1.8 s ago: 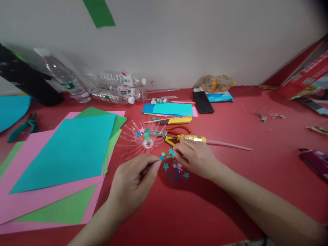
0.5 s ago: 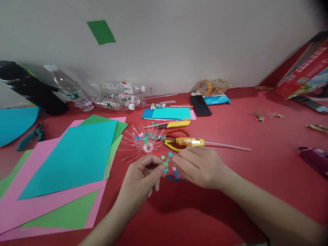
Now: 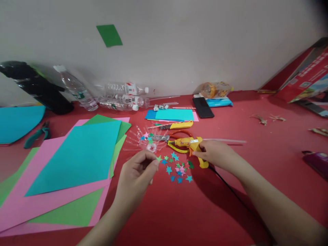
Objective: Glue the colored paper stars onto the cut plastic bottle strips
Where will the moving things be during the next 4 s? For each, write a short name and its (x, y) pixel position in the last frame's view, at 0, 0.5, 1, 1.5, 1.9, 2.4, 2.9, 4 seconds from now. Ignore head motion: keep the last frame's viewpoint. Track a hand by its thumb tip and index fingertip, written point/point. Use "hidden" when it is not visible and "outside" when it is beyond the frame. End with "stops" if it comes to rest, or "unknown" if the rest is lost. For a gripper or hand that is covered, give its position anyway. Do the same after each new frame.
yellow hot glue gun: (194, 144) (202, 135) (197, 152) (194, 154) (194, 153) (194, 154) (194, 154) (194, 142)
light green paper star: (159, 159) (151, 154) (151, 152) (151, 154) (152, 153) (152, 153) (152, 153) (144, 148)
left hand: (157, 160)/(156, 167) (149, 155)/(150, 159) (149, 155)/(151, 160) (149, 156)/(151, 160) (149, 156)/(152, 161) (149, 157)/(152, 162) (150, 156)/(152, 161) (142, 150)/(145, 154)
right hand: (195, 152)/(205, 157) (196, 149)/(202, 155) (187, 166)/(182, 167) (184, 163)/(188, 174) (184, 164)/(191, 176) (183, 164)/(189, 175) (184, 164)/(185, 172) (190, 146)/(200, 159)

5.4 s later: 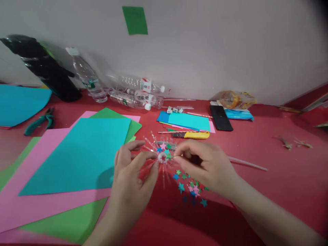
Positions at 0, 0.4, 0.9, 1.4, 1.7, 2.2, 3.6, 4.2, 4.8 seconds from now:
light green paper star: (170, 156) (163, 158) (162, 162) (164, 163) (163, 166) (164, 164) (163, 163) (160, 161) hidden
left hand: (153, 162)/(157, 157) (152, 162)/(160, 154) (152, 164)/(161, 158) (154, 165)/(162, 159) (156, 164)/(165, 161) (153, 164)/(163, 162) (157, 164)/(164, 165) (154, 160)/(160, 165) (157, 158)/(161, 165)
right hand: (177, 157)/(178, 162) (169, 160)/(169, 165) (169, 163)/(165, 167) (170, 163)/(167, 167) (170, 164)/(166, 170) (170, 163)/(167, 167) (168, 161)/(167, 164) (168, 163)/(165, 167) (168, 161)/(165, 166)

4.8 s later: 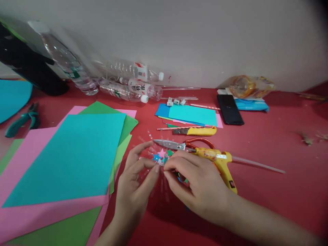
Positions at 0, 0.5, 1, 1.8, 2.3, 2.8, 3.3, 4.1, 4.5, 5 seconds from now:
light green paper star: hidden hidden (159, 166) (162, 170) (160, 164) (159, 163) (159, 161) hidden hidden (155, 154)
left hand: (155, 164)/(160, 172) (154, 164)/(161, 171) (156, 169)/(161, 169) (156, 173)/(162, 167) (153, 170)/(155, 164) (151, 170)/(154, 158) (165, 175)/(160, 155) (160, 171)/(165, 161) (161, 171)/(164, 162) (155, 166)/(158, 156)
right hand: (167, 171)/(165, 176) (169, 172)/(166, 177) (170, 168)/(165, 172) (169, 169)/(165, 172) (178, 166)/(170, 164) (181, 163)/(172, 159) (183, 155)/(173, 151) (180, 165)/(176, 166) (176, 161)/(177, 163) (180, 170)/(181, 173)

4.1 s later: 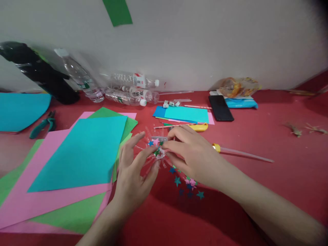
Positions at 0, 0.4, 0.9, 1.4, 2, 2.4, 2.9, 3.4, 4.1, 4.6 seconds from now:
left hand: (153, 159)/(157, 149) (154, 159)/(156, 150) (150, 155)/(151, 144) (157, 160)/(164, 152) (150, 157)/(153, 147) (152, 157)/(155, 149) (149, 159)/(153, 153) (149, 164)/(152, 170) (194, 202)/(192, 200) (191, 202)/(189, 200)
right hand: (168, 151)/(167, 154) (166, 149)/(168, 151) (170, 157)/(171, 160) (169, 158)/(170, 160) (166, 153)/(170, 155) (170, 149)/(174, 154) (174, 147)/(175, 152) (192, 164)/(195, 170) (194, 176)/(198, 179) (192, 182)/(193, 182)

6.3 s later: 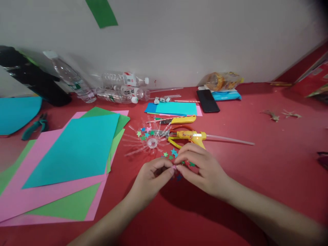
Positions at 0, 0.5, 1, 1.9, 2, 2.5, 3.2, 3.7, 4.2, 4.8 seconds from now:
yellow hot glue gun: (195, 137) (195, 137) (196, 133) (199, 161) (196, 161) (196, 162) (197, 163) (198, 163) (215, 134) (197, 137)
pink paper star: (174, 167) (171, 166) (150, 161) (149, 154) (149, 154) (150, 156) (150, 156) (151, 155) (155, 159) (157, 157)
left hand: (175, 169)/(174, 178) (171, 165)/(171, 171) (147, 159)/(149, 165) (145, 156)/(148, 161) (145, 156)/(149, 163) (146, 158)/(149, 165) (146, 157)/(150, 164) (146, 158)/(149, 164) (151, 162)/(154, 168) (155, 158)/(155, 165)
right hand: (179, 164)/(177, 168) (190, 153)/(198, 157) (197, 141)/(200, 143) (187, 173)/(182, 169) (185, 174)/(179, 166) (185, 173)/(180, 167) (184, 173)/(179, 168) (184, 172)/(180, 162) (199, 144)/(198, 147) (197, 144)/(207, 152)

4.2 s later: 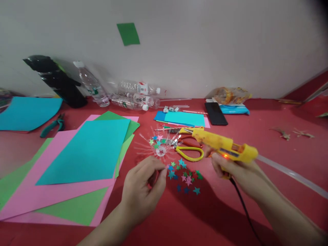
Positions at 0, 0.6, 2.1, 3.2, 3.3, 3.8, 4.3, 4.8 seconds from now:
yellow hot glue gun: (227, 148) (206, 148) (198, 138) stops
pink paper star: (167, 167) (169, 166) (167, 146) (167, 155) (167, 155) (166, 153) (165, 154) (163, 156)
left hand: (162, 170)/(166, 177) (166, 167)/(166, 174) (167, 168)/(161, 153) (165, 168)/(167, 152) (164, 168)/(167, 152) (165, 164)/(168, 155) (163, 159)/(165, 155) (163, 159)/(165, 158)
right hand: (210, 157)/(208, 159) (205, 155)/(216, 165) (172, 146)/(172, 148) (173, 155)/(171, 160) (172, 154)/(171, 158) (172, 152)/(172, 155) (170, 153)/(170, 155) (168, 154)/(170, 156)

